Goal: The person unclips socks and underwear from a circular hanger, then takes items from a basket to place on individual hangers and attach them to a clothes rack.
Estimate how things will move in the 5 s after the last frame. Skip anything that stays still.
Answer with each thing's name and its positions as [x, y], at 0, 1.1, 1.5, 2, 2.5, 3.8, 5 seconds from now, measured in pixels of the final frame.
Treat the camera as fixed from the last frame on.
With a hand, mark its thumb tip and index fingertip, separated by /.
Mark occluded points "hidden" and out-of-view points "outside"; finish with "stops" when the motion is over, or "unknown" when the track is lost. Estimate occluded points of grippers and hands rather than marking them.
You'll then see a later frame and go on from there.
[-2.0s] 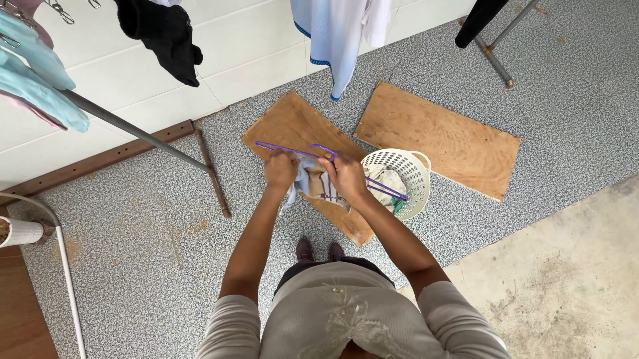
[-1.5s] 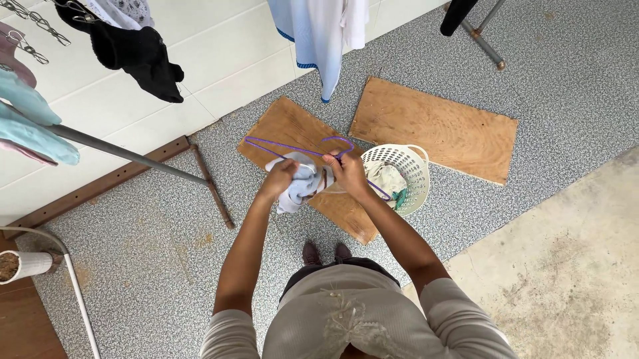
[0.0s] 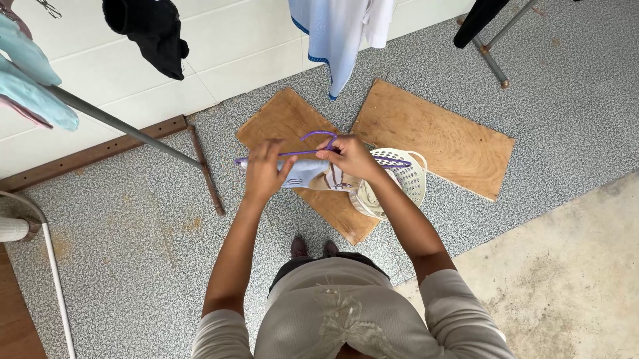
purple hanger: [321, 152] [320, 134] [318, 131] [319, 129] [317, 130] [374, 90] [332, 110]
blue and tan striped cloth: [313, 176] [313, 169] [321, 178] [314, 172] [315, 174] [334, 154] [324, 182]
left hand: [293, 158]/[281, 142] [290, 157]/[280, 161] [289, 153]/[277, 160] [287, 142]/[276, 145] [287, 133]/[279, 128] [293, 157]/[291, 148] [281, 199]/[234, 154]
right hand: [319, 154]/[319, 150] [353, 149]/[355, 151] [398, 142]/[399, 145] [386, 147]/[386, 143] [370, 168]/[372, 147] [380, 112]/[378, 114] [334, 113]/[321, 111]

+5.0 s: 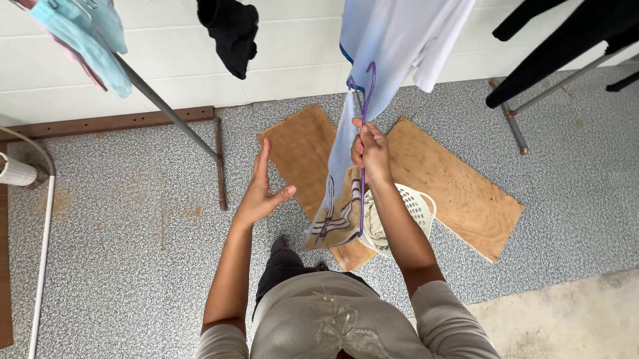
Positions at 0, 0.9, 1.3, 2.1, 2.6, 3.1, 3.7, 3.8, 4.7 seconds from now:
purple hanger: [363, 125] outside outside outside hidden hidden hidden hidden hidden
blue and tan striped cloth: [339, 189] outside outside outside outside hidden hidden hidden hidden
white printed shirt: [393, 214] [393, 214] [393, 214] [393, 214] [393, 214] [390, 199] [392, 199] [398, 198] [433, 253]
left hand: [299, 192]/[266, 142] outside outside [341, 92]/[350, 74] [366, 162]/[374, 149] [378, 187]/[385, 175] [389, 190]/[391, 178] [396, 185]/[397, 187] [475, 243]/[490, 254]
right hand: [364, 127]/[353, 124] outside outside [395, 113]/[396, 107] [413, 217]/[417, 215] [391, 212]/[393, 206] [399, 202]/[401, 200] [400, 200]/[402, 198] [479, 308]/[493, 305]

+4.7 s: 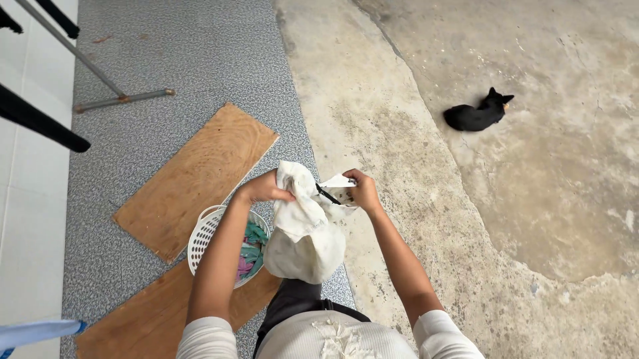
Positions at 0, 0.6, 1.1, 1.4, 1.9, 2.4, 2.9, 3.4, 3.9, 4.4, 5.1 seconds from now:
white printed shirt: [305, 229] [346, 65] outside [319, 0] outside outside outside outside outside outside outside
left hand: [293, 196]/[303, 181] [304, 104]/[303, 90] [308, 34]/[305, 26] [280, 36]/[280, 34] outside outside outside outside outside outside outside
right hand: [347, 185]/[343, 174] [377, 115]/[371, 110] [360, 40]/[360, 40] [338, 27]/[327, 25] outside outside outside outside outside outside outside

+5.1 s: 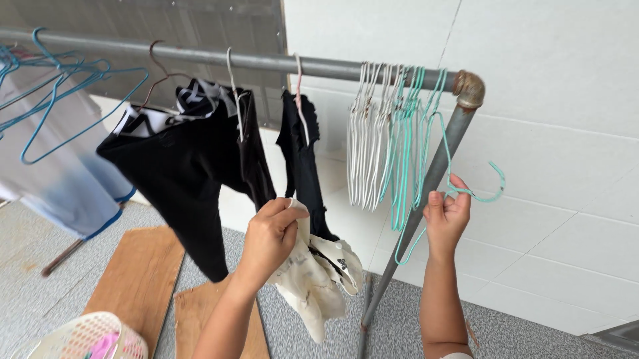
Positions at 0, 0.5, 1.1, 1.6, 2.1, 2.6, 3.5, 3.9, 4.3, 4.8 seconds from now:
white printed shirt: [315, 274] [234, 353] outside outside outside outside outside outside outside outside
teal wire hanger: [439, 189] [320, 278] outside outside outside outside outside outside outside outside
left hand: [292, 217]/[303, 208] [196, 350]/[195, 330] outside outside outside outside unknown
right hand: [434, 190]/[449, 178] [324, 280]/[326, 267] outside outside outside outside outside outside outside outside

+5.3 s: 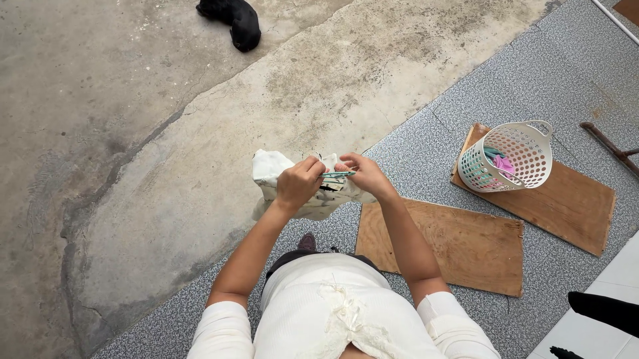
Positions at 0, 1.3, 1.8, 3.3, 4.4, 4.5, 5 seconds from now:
right hand: [338, 168]/[341, 160] [335, 170]/[334, 166] [334, 173]/[331, 168] stops

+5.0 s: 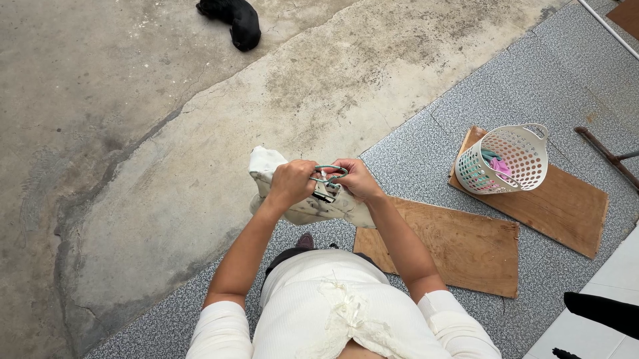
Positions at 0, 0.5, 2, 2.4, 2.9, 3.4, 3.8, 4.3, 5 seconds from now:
white printed shirt: [313, 202] [313, 204] [415, 213] [471, 273] [499, 309] [496, 333] outside outside outside
teal wire hanger: [329, 177] [328, 177] [475, 202] [544, 309] outside outside outside outside outside
black pants on a hanger: [603, 311] [603, 311] [603, 311] [603, 311] [603, 311] [603, 311] [603, 311] [603, 311] outside
left hand: [313, 174]/[313, 173] [314, 171]/[315, 171] [386, 155]/[400, 145] [470, 193]/[471, 187] [542, 230]/[532, 232] [565, 358]/[575, 351] outside outside outside
right hand: [329, 179]/[325, 172] [331, 179]/[326, 176] [478, 209]/[488, 219] [542, 319]/[547, 329] outside outside outside outside outside

